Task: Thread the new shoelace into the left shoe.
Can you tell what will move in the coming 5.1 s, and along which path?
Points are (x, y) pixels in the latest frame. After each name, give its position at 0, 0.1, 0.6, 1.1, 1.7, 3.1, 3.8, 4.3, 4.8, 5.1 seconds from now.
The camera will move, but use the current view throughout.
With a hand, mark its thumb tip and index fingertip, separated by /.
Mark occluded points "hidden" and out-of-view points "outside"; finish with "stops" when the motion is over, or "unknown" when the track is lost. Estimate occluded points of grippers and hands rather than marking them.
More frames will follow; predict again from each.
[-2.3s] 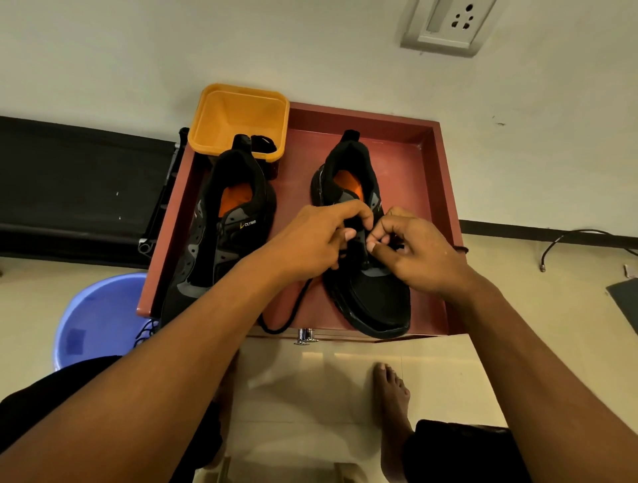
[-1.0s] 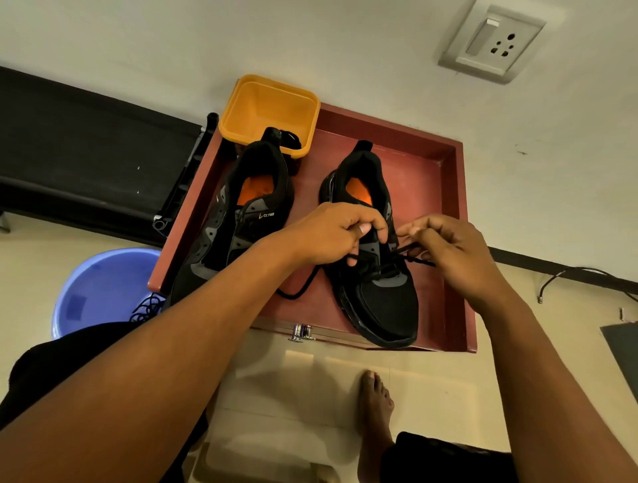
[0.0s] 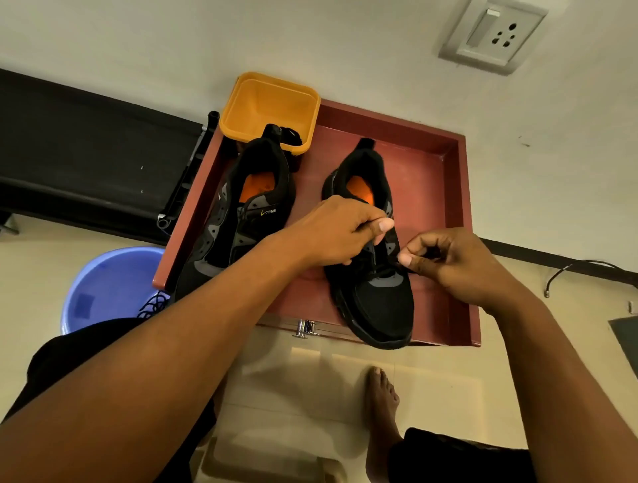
black shoelace: (401, 260) (401, 266) (405, 259) (424, 245) (411, 242) (411, 254) (412, 251) (415, 243) (414, 267) (414, 267)
right hand: (402, 260)/(399, 263) (400, 261)/(401, 266) (404, 252)/(405, 251) (434, 239)/(432, 240) (405, 247)/(400, 242) (429, 239)/(410, 238) (423, 250)/(423, 252) (431, 238)/(430, 239) (404, 246)/(402, 247) (408, 245)/(405, 244)

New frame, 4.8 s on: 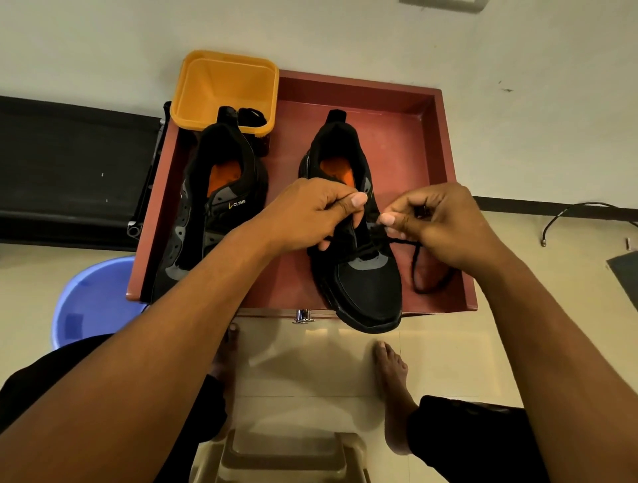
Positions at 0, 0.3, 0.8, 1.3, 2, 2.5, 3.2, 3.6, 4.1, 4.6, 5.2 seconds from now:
black sneaker with orange insole: (351, 233) (350, 233) (350, 234) (354, 233) (354, 232) (355, 214) (364, 219) (377, 220) (376, 222) (383, 222) (377, 219)
black shoelace: (399, 239) (399, 239) (404, 242) (413, 243) (420, 243) (426, 252) (377, 239) (378, 234) (389, 249) (393, 242) (367, 230)
left hand: (362, 193)/(356, 222) (365, 192)/(356, 223) (364, 194)/(355, 225) (367, 194)/(355, 224) (367, 200)/(365, 221) (374, 266)/(344, 281) (355, 236)/(342, 267) (339, 224)/(337, 255) (341, 253)/(325, 251) (364, 261)/(371, 234) (342, 227)/(344, 233)
right hand: (385, 218)/(384, 220) (390, 217)/(387, 217) (389, 218)/(387, 221) (418, 203)/(420, 211) (433, 216)/(432, 231) (326, 344)/(322, 338) (392, 230)/(402, 242) (402, 227)/(405, 238) (412, 261)/(392, 243) (411, 245)/(408, 250) (394, 236)/(392, 242)

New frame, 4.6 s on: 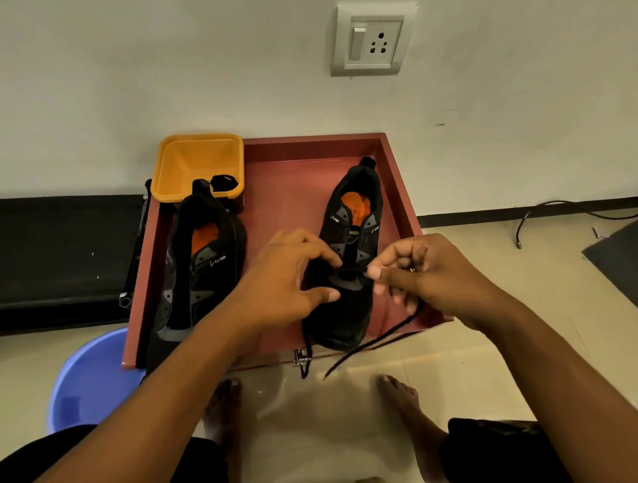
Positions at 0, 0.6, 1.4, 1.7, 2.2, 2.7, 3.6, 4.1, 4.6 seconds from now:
black shoelace: (359, 271) (336, 264) (347, 251) (347, 245) (340, 246) (341, 238) (339, 249) (341, 248) (343, 254)
left hand: (337, 292)/(340, 267) (314, 265)/(316, 270) (325, 256)/(325, 254) (327, 253)/(327, 254) (338, 247)/(337, 239) (318, 231)/(317, 238) (329, 249)/(326, 251) (338, 246)/(338, 249) (336, 245)/(356, 222)
right hand: (374, 271)/(373, 275) (359, 265)/(359, 271) (374, 247)/(371, 247) (370, 240)/(364, 238) (348, 247)/(341, 239) (366, 231)/(362, 231) (351, 249)/(346, 246) (347, 252)/(342, 247) (350, 263)/(352, 267)

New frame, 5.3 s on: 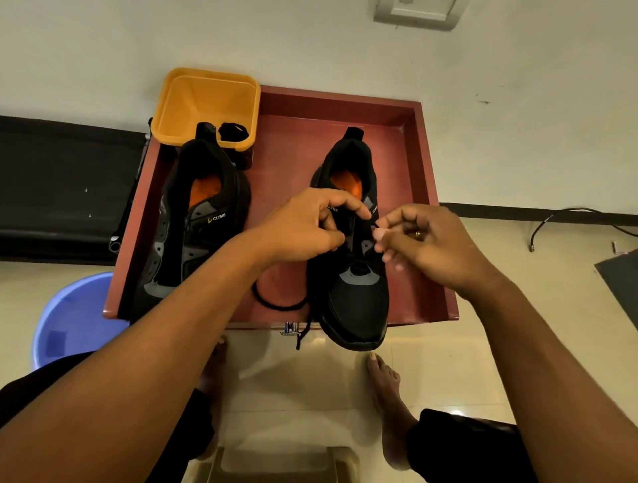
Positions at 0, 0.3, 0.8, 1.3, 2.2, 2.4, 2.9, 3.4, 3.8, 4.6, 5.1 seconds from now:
black shoelace: (373, 229) (368, 231) (367, 238) (388, 242) (387, 243) (356, 254) (369, 243) (388, 237) (393, 233) (393, 232) (371, 235)
left hand: (340, 239)/(368, 216) (334, 234)/(368, 213) (327, 227)/(367, 214) (328, 240)/(362, 212) (334, 162)/(366, 210) (334, 159)/(365, 208) (333, 162)/(364, 208) (334, 159)/(364, 208) (330, 161)/(363, 208) (330, 161)/(361, 207) (336, 165)/(363, 208)
right hand: (379, 233)/(378, 233) (374, 227)/(375, 232) (372, 239)/(371, 236) (402, 235)/(400, 240) (401, 240)/(402, 240) (366, 251)/(373, 241) (374, 243)/(372, 241) (398, 237)/(399, 235) (407, 232)/(407, 229) (407, 224)/(405, 228) (374, 235)/(370, 234)

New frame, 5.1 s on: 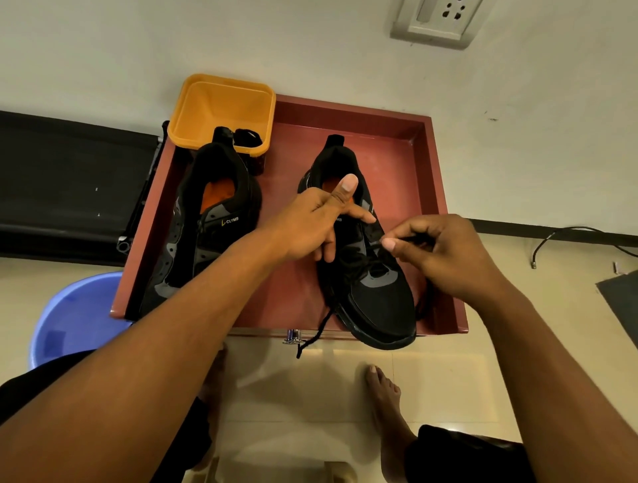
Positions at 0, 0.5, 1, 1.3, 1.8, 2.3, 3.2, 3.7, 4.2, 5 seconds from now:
black sneaker with orange insole: (357, 245) (356, 245) (357, 244) (357, 242) (357, 239) (350, 228) (362, 236) (373, 233) stops
black shoelace: (383, 244) (407, 242) (404, 230) (413, 237) (415, 238) (281, 336) (401, 241) (382, 259) (384, 240) (376, 249)
left hand: (352, 174)/(376, 217) (356, 177)/(376, 221) (358, 176)/(376, 221) (358, 175)/(373, 222) (361, 181)/(373, 209) (319, 248)/(313, 268) (360, 260)/(338, 205) (384, 257)/(404, 216) (366, 235)/(361, 245) (348, 238)/(342, 247)
right hand: (386, 245)/(382, 243) (421, 235)/(416, 235) (422, 223)/(415, 228) (450, 223)/(434, 231) (456, 231)/(438, 245) (341, 307)/(330, 312) (418, 240)/(410, 237) (390, 246)/(383, 230) (410, 245)/(409, 244) (414, 248)/(412, 247)

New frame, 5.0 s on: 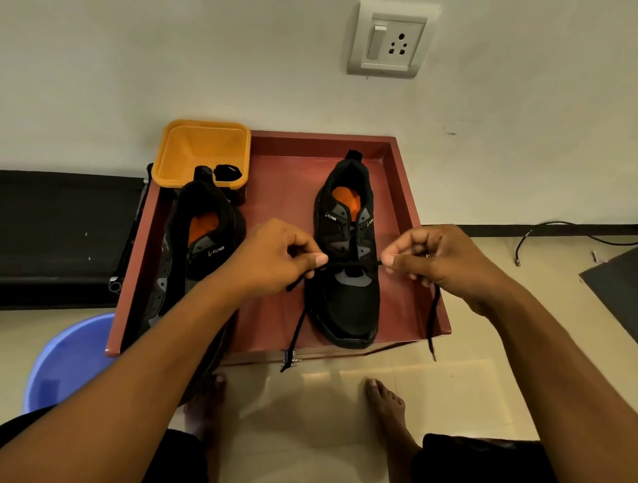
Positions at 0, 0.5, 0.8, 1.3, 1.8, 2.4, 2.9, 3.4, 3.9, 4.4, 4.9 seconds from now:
black sneaker with orange insole: (347, 251) (347, 251) (347, 251) (347, 251) (361, 258) (361, 257) (340, 271) (335, 276) (336, 275) (342, 275) (331, 268)
black shoelace: (353, 263) (354, 262) (355, 260) (376, 239) (397, 274) (403, 278) (396, 291) (388, 302) (353, 266) (352, 260) (343, 265)
left hand: (326, 255)/(322, 264) (346, 269)/(344, 266) (343, 262)/(342, 263) (351, 250)/(356, 249) (360, 240)/(360, 243) (352, 242)/(363, 211) (338, 251)/(336, 228) (343, 264)/(344, 257) (349, 267)/(344, 260) (344, 261)/(340, 265) (319, 265)/(317, 267)
right hand: (387, 258)/(386, 258) (363, 260)/(359, 259) (368, 257)/(364, 256) (389, 219)/(399, 208) (398, 226)/(389, 229) (395, 238)/(388, 244) (383, 259)/(378, 256) (365, 262)/(361, 264) (354, 259)/(355, 260) (347, 245)/(357, 250) (342, 247)/(356, 261)

